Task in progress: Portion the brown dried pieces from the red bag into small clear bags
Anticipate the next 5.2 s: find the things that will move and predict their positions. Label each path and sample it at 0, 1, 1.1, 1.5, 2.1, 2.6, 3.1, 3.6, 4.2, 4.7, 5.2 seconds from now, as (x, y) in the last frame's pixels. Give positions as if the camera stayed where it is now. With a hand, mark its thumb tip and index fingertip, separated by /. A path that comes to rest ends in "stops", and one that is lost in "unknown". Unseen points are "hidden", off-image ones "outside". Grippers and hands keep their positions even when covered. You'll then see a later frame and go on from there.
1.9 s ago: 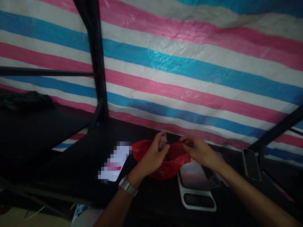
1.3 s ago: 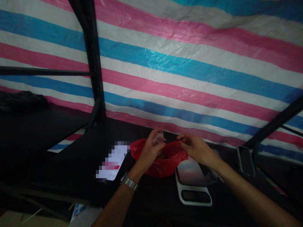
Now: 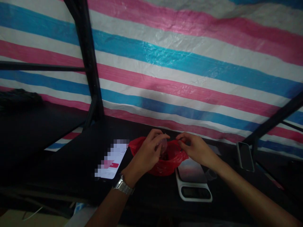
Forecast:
small clear zip bag: (162, 146) (156, 142) (159, 144) (157, 144) (148, 145) (116, 129) (132, 129) (161, 133) (164, 139) (164, 142) (185, 130)
left hand: (160, 142)/(170, 138) (154, 140)/(157, 135) (154, 141)/(158, 136) (153, 143)/(155, 134) (145, 143)/(148, 143) (110, 128)/(109, 131) (128, 129)/(125, 128) (158, 134)/(154, 130) (160, 140)/(159, 136) (158, 138)/(157, 131) (149, 138)/(141, 131)
right hand: (179, 141)/(175, 140) (169, 141)/(162, 138) (167, 144)/(162, 143) (165, 142)/(164, 144) (150, 126)/(150, 128) (143, 131)/(143, 127) (152, 138)/(149, 140) (167, 137)/(166, 140) (167, 134)/(167, 128) (169, 129)/(166, 131) (192, 129)/(190, 127)

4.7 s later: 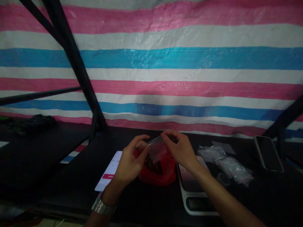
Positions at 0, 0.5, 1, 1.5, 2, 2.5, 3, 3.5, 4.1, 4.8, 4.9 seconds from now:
red plastic bag of brown dried pieces: (157, 167) (157, 167) (156, 164) (153, 157) (155, 161) (153, 158) (152, 155) stops
small clear zip bag: (157, 149) (184, 132) hidden hidden hidden hidden hidden hidden hidden hidden hidden
small clear zip bag: hidden hidden hidden hidden hidden hidden hidden hidden (220, 149) (159, 160) (160, 160)
left hand: (149, 146)/(149, 138) (143, 147)/(135, 139) (143, 143)/(138, 137) (137, 142)/(124, 126) (138, 172)/(142, 145) (137, 164)/(138, 137) (135, 155)/(130, 139) (140, 165)/(137, 143) (172, 162)/(179, 151) (170, 177)/(170, 164) (168, 176)/(169, 163)
right hand: (162, 134)/(159, 136) (190, 130)/(189, 127) (196, 140)/(194, 135) (172, 151)/(172, 149) (175, 160)/(170, 141) (173, 156)/(167, 140) (199, 149)/(192, 141) (222, 178)/(214, 168) (224, 149)/(217, 147) (170, 179)/(166, 167) (169, 179)/(166, 166)

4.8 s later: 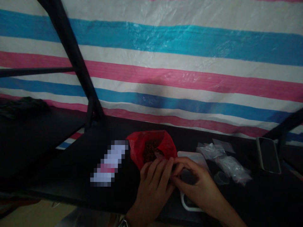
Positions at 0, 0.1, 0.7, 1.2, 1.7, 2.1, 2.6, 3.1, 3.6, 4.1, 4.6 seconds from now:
small clear zip bag: (160, 156) (162, 156) (171, 173) (173, 176) (170, 176) (168, 180) (166, 177) (161, 169) (154, 169) (157, 170) (162, 171)
left hand: (171, 174)/(172, 161) (169, 173)/(172, 160) (172, 176)/(171, 159) (173, 181)/(176, 162) (160, 185)/(168, 154) (177, 192)/(176, 165) (174, 182)/(177, 177) (167, 171)/(169, 165) (161, 167)/(162, 163) (163, 169)/(164, 165) (168, 176)/(170, 168)
right hand: (172, 177)/(168, 164) (171, 177)/(168, 163) (173, 168)/(171, 158) (180, 175)/(182, 181) (169, 185)/(162, 172) (178, 178)/(172, 185) (175, 184)/(169, 184) (166, 149)/(162, 149) (224, 208)/(211, 202) (222, 211)/(207, 198) (213, 209)/(205, 194)

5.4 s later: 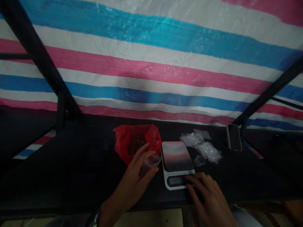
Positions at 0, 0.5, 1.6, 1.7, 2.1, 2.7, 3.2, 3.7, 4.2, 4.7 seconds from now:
small clear zip bag: (151, 164) (148, 168) (147, 168) (147, 168) (144, 172) (143, 173) (140, 172) (136, 210) (126, 207) (141, 179)
left hand: (154, 165)/(156, 154) (150, 170)/(153, 157) (149, 169)/(153, 154) (148, 170)/(152, 155) (145, 174)/(149, 159) (145, 177)/(149, 160) (143, 176)/(147, 159) outside/(148, 193) outside/(137, 188) (144, 190)/(148, 166)
right hand: (189, 187)/(186, 177) (192, 185)/(185, 178) (200, 184)/(194, 177) (200, 184)/(194, 177) (200, 184)/(194, 178) (198, 193)/(193, 182) (196, 185)/(192, 180) (101, 146)/(101, 146) (104, 149)/(106, 149) (145, 142)/(136, 140)

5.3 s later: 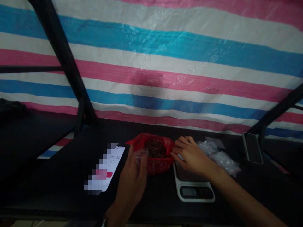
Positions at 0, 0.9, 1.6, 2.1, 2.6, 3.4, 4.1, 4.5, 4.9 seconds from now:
small clear zip bag: (141, 158) (152, 168) (142, 159) (131, 160) (147, 155) (148, 155) (138, 157) (134, 153) (132, 153)
small clear plastic cup: hidden (215, 167) (157, 147) (153, 152) (160, 145) (155, 143) (167, 145) (156, 143) (151, 151)
left hand: (144, 153)/(144, 149) (157, 170)/(155, 156) (145, 158)/(145, 152) (126, 148)/(139, 155) (150, 157)/(145, 146) (150, 157)/(147, 145) (142, 156)/(140, 150) (139, 146)/(142, 147) (134, 143)/(138, 144)
right hand: (171, 153)/(171, 155) (211, 169)/(210, 158) (160, 145)/(155, 147) (157, 154)/(148, 156) (159, 150)/(156, 144) (160, 146)/(148, 141) (169, 148)/(166, 147) (160, 145)/(153, 143) (152, 151)/(145, 151)

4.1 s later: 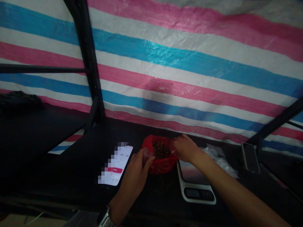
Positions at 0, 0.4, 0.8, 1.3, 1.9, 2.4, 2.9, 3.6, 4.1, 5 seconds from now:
small clear zip bag: (148, 156) (145, 151) (144, 152) (152, 152) (152, 153) (147, 156) (145, 159) (150, 154) (155, 158) (140, 154)
small clear plastic cup: (173, 148) (162, 146) (158, 153) (163, 144) (158, 146) (163, 150) (160, 156) (165, 148) (159, 153) (156, 154)
left hand: (152, 155)/(149, 150) (151, 145)/(152, 147) (147, 142)/(148, 144) (154, 152)/(151, 143) (153, 154)/(153, 145) (152, 154)/(151, 151) (149, 147)/(149, 149) (154, 155)/(150, 146) (159, 160)/(158, 151) (145, 149)/(143, 147)
right hand: (175, 150)/(172, 149) (167, 147)/(160, 145) (159, 153)/(153, 151) (165, 148)/(161, 142) (164, 146)/(152, 145) (169, 153)/(162, 154) (162, 161)/(154, 159) (166, 150)/(162, 145) (165, 155)/(151, 153) (156, 159)/(152, 154)

